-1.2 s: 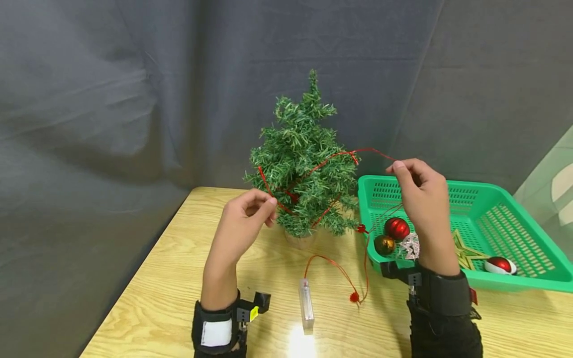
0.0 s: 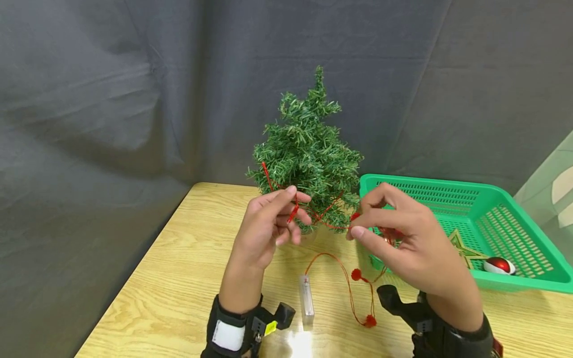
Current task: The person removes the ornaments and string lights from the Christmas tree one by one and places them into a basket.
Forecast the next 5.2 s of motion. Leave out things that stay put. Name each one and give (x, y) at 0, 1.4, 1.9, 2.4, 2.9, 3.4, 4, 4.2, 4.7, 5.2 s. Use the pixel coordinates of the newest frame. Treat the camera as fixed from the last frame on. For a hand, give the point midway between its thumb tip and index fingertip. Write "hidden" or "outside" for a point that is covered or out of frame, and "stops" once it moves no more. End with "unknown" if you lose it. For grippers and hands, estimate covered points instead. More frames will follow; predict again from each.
red string lights with clear battery box: (355, 272) (321, 263) (311, 258) (308, 274) (307, 278) (296, 277) (278, 259) stops
left hand: (308, 197) (271, 190) (265, 197) (282, 191) (262, 187) (252, 180) (254, 155) (255, 151) (261, 150) (269, 136)
right hand: (361, 236) (316, 226) (307, 224) (294, 244) (297, 248) (295, 254) (295, 257) (296, 257) (308, 250) (315, 241)

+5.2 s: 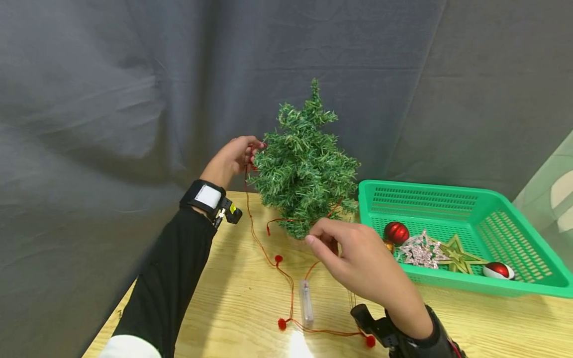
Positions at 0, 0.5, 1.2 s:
left hand: (269, 144) (278, 127) unknown

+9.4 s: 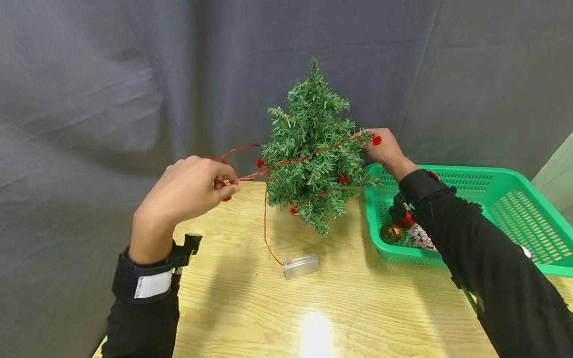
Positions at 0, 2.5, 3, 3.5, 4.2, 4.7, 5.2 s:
red string lights with clear battery box: hidden (328, 190) (331, 200) (332, 197) (352, 304) (318, 279) (309, 286)

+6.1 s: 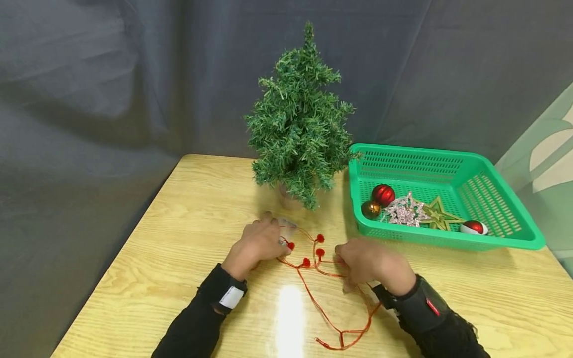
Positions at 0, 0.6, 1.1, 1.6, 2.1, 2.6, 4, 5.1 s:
red string lights with clear battery box: (306, 263) (302, 264) (302, 257) (310, 257) (311, 257) (307, 244) (313, 233) (310, 215)
left hand: (290, 236) (296, 250) unknown
right hand: (356, 278) (331, 253) (326, 229) (324, 229) (312, 261) (310, 246) (319, 230) (324, 238)

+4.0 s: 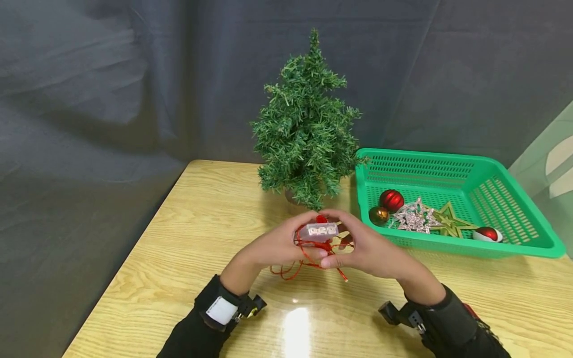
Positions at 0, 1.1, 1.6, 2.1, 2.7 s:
red string lights with clear battery box: (319, 239) (315, 221) (320, 233) (316, 229) (335, 241)
left hand: (336, 239) (327, 217) (340, 239) (325, 232) (347, 239)
right hand: (326, 236) (331, 245) (337, 244) (341, 228) (326, 230)

